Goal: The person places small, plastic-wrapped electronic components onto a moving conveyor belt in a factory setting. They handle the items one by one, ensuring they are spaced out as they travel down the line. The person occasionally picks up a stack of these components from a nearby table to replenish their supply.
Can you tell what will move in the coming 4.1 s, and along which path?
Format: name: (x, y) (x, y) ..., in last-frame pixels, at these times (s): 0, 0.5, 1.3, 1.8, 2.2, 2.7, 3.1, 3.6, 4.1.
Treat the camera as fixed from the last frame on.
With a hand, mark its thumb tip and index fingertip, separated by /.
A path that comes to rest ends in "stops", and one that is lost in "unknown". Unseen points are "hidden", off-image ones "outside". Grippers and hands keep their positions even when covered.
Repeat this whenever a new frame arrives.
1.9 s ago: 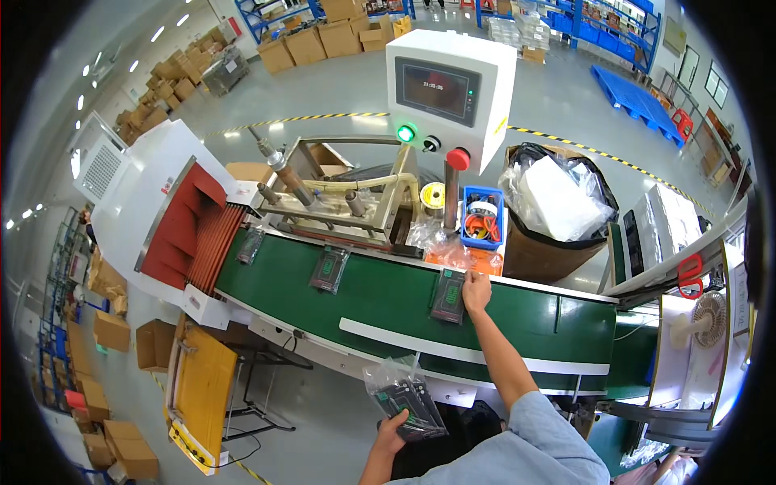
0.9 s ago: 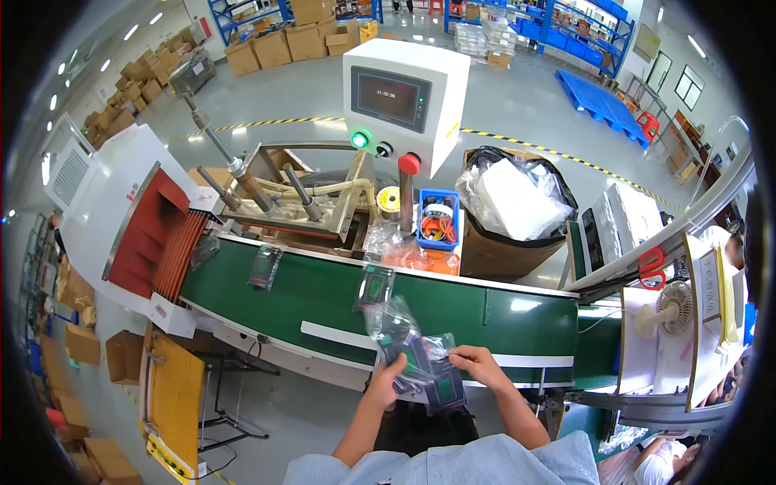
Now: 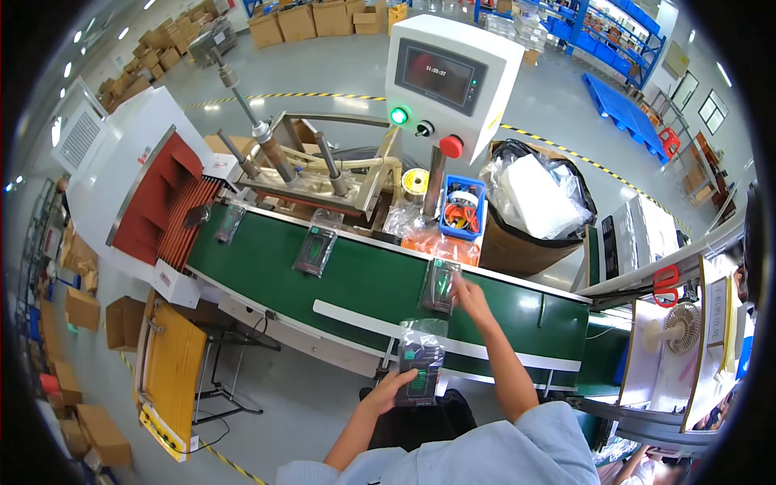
plastic-wrapped black component: (420, 366) (439, 375) (545, 321) (536, 305) (307, 244) stops
stack of plastic-wrapped components: hidden hidden hidden hidden hidden (594, 420) (593, 426) (574, 443) (549, 442)
left hand: (417, 373)/(430, 369) (441, 382)/(446, 383) (448, 389)/(454, 385) (437, 389)/(444, 391) (495, 416)/(500, 408) (595, 412)/(592, 394) (600, 415)/(594, 405) (568, 442)/(563, 435) (532, 453)/(523, 441)
right hand: (454, 283)/(454, 288) (509, 317)/(505, 314) (563, 304)/(558, 307) (550, 291)/(548, 296) (546, 403)/(551, 395) (578, 445)/(572, 447) (600, 436)/(588, 436) (583, 453)/(581, 444) (567, 450)/(573, 434)

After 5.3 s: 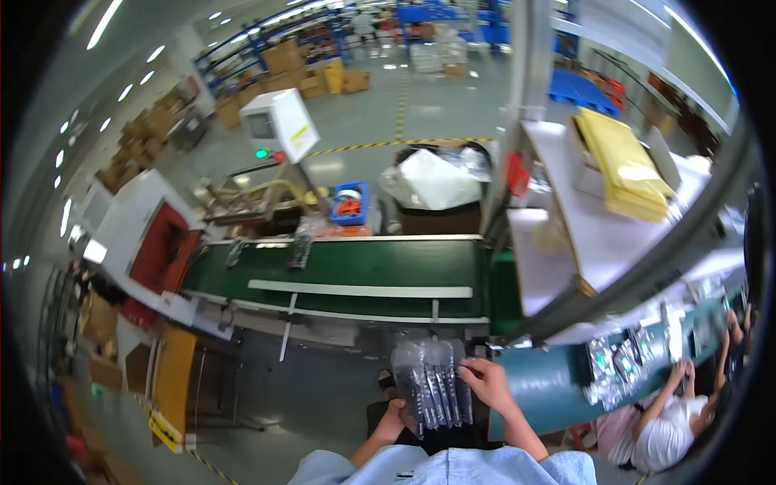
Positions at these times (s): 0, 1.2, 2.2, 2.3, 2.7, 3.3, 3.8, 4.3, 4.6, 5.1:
stack of plastic-wrapped components: (433, 388) (311, 325) (304, 286) (311, 296) (319, 314) (321, 302) (314, 298) (294, 295) (305, 301) (322, 299)
plastic-wrapped black component: hidden (326, 256) (235, 230) stops
plastic-wrapped black component: hidden hidden (373, 235) (407, 243) (419, 252) (290, 226) stops
plastic-wrapped black component: hidden hidden hidden hidden hidden hidden (210, 211) (383, 232) (397, 234) (283, 189)
left hand: (400, 402)/(416, 402) (289, 342)/(303, 328) (285, 300)/(305, 279) (290, 306)/(309, 287) (300, 325)/(315, 311) (308, 316)/(323, 308) (305, 311)/(319, 301) (279, 307)/(294, 296) (289, 311)/(308, 300) (309, 310)/(328, 304)
right hand: (462, 371)/(465, 362) (345, 245)/(354, 250) (430, 232)/(432, 237) (454, 235)/(457, 239) (451, 244)/(454, 248) (348, 266)/(353, 267) (348, 289)/(350, 290) (456, 242)/(460, 249) (455, 242)/(458, 249) (377, 278)/(379, 279)

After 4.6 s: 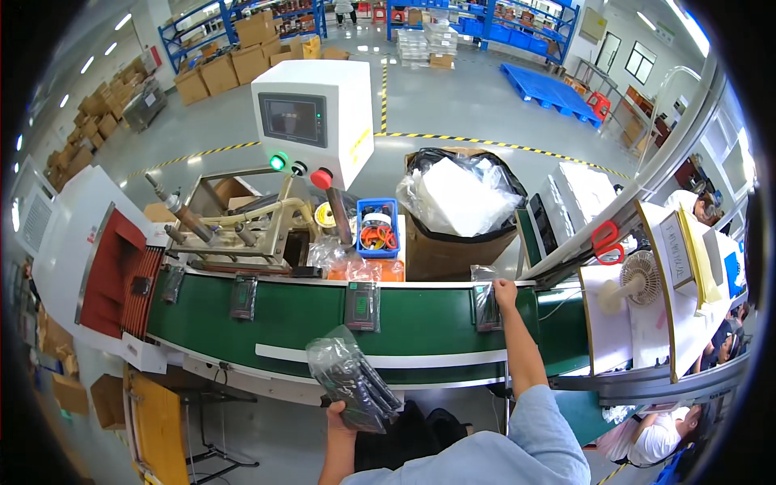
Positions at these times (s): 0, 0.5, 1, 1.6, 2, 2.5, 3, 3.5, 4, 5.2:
stack of plastic-wrapped components: (355, 382) (376, 375) (377, 401) (372, 387) (375, 369) (383, 378) (390, 374) (412, 383) (407, 386) (379, 374)
plastic-wrapped black component: (487, 303) (237, 297) stops
plastic-wrapped black component: hidden hidden hidden (406, 407) (456, 381) (489, 301) (479, 299) (354, 304) stops
left hand: (342, 403)/(357, 378) (369, 396)/(385, 380) (371, 417)/(381, 397) (368, 406)/(376, 388) (366, 384)/(381, 369) (374, 394)/(385, 375) (383, 389)/(394, 373) (404, 399)/(408, 385) (405, 401)/(409, 387) (371, 385)/(382, 356)
right hand: (494, 279)/(495, 285) (437, 339)/(432, 335) (403, 382)/(396, 377) (411, 387)/(406, 385) (473, 354)/(469, 354) (500, 285)/(500, 289) (473, 291)/(477, 290) (437, 336)/(432, 339) (434, 359)/(426, 358) (526, 284)/(526, 287)

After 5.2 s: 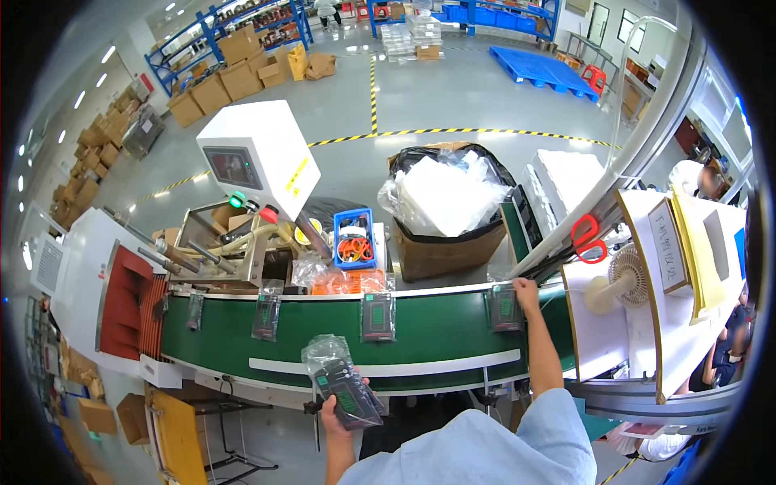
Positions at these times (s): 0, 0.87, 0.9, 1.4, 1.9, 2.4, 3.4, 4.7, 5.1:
stack of plastic-wrapped components: (343, 386) (357, 387) (359, 387) (355, 384) (314, 375) hidden hidden hidden hidden
plastic-wrapped black component: (504, 306) (441, 315) stops
plastic-wrapped black component: hidden hidden hidden (360, 416) (407, 392) (530, 298) (469, 304) (456, 310) (456, 310)
plastic-wrapped black component: hidden hidden hidden hidden hidden (333, 384) (355, 389) (385, 387) (423, 383)
left hand: (333, 396)/(349, 368) (356, 400)/(365, 385) (358, 400)/(366, 385) (358, 396)/(364, 382) (315, 383)/(325, 365) (331, 393)/(337, 371) (354, 397)/(360, 380) (376, 396)/(385, 385) (408, 389)/(415, 379)
right hand: (513, 282)/(514, 285) (413, 330)/(414, 328) (407, 340)/(406, 339) (394, 384)/(393, 379) (430, 356)/(427, 355) (540, 275)/(539, 275) (483, 283)/(484, 285) (415, 365)/(410, 356) (439, 377)/(434, 370)

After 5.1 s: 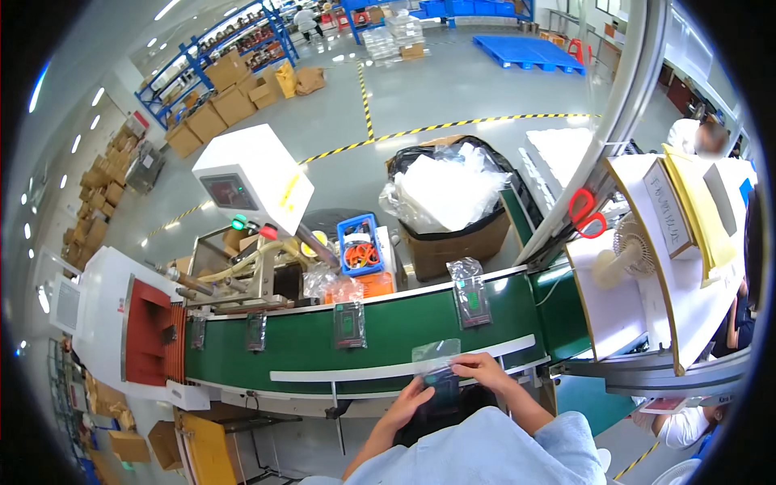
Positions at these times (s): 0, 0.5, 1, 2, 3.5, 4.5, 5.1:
plastic-wrapped black component: (439, 378) (501, 331) (522, 287) (472, 284) hidden hidden hidden
stack of plastic-wrapped components: hidden hidden hidden hidden (615, 377) (580, 401) (573, 405)
pile of plastic-wrapped components: hidden hidden hidden hidden (643, 360) (599, 373) (610, 382)
left hand: (425, 385)/(432, 375) (394, 377)/(401, 375) (380, 402)/(387, 401) (422, 406)/(427, 397) (618, 374)/(609, 373) (587, 393)/(581, 390) (578, 399)/(573, 393)
right hand: (454, 370)/(449, 364) (513, 312)/(512, 312) (527, 260)/(527, 262) (477, 322)/(479, 306) (651, 343)/(642, 350) (614, 357)/(613, 358) (610, 383)/(615, 364)

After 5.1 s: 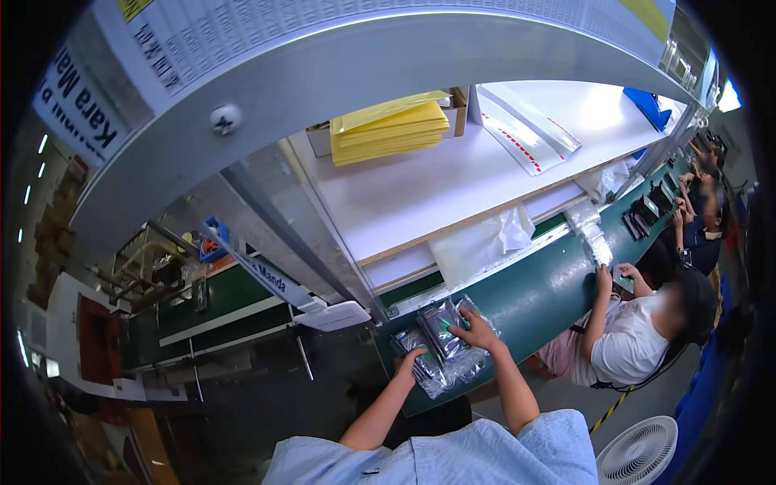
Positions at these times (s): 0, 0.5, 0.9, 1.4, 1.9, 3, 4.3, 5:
stack of plastic-wrapped components: (421, 360) (396, 389) (336, 425) (279, 429) (236, 413) (200, 380) (167, 334) (178, 344)
plastic-wrapped black component: hidden hidden hidden hidden hidden (222, 300) (178, 290) (178, 290)
plastic-wrapped black component: hidden hidden hidden hidden hidden hidden (275, 274) (255, 282)
left hand: (423, 352)/(421, 347) (388, 388)/(389, 375) (316, 413)/(285, 382) (264, 439)/(279, 415) (240, 430)/(252, 419) (194, 397)/(199, 383) (162, 347)/(175, 328) (173, 360)/(182, 347)
right hand: (450, 330)/(463, 310) (405, 394)/(406, 368) (335, 425)/(335, 412) (261, 405)/(275, 406) (219, 394)/(226, 387) (220, 279)/(226, 280) (274, 251)/(278, 257) (251, 263)/(264, 258)

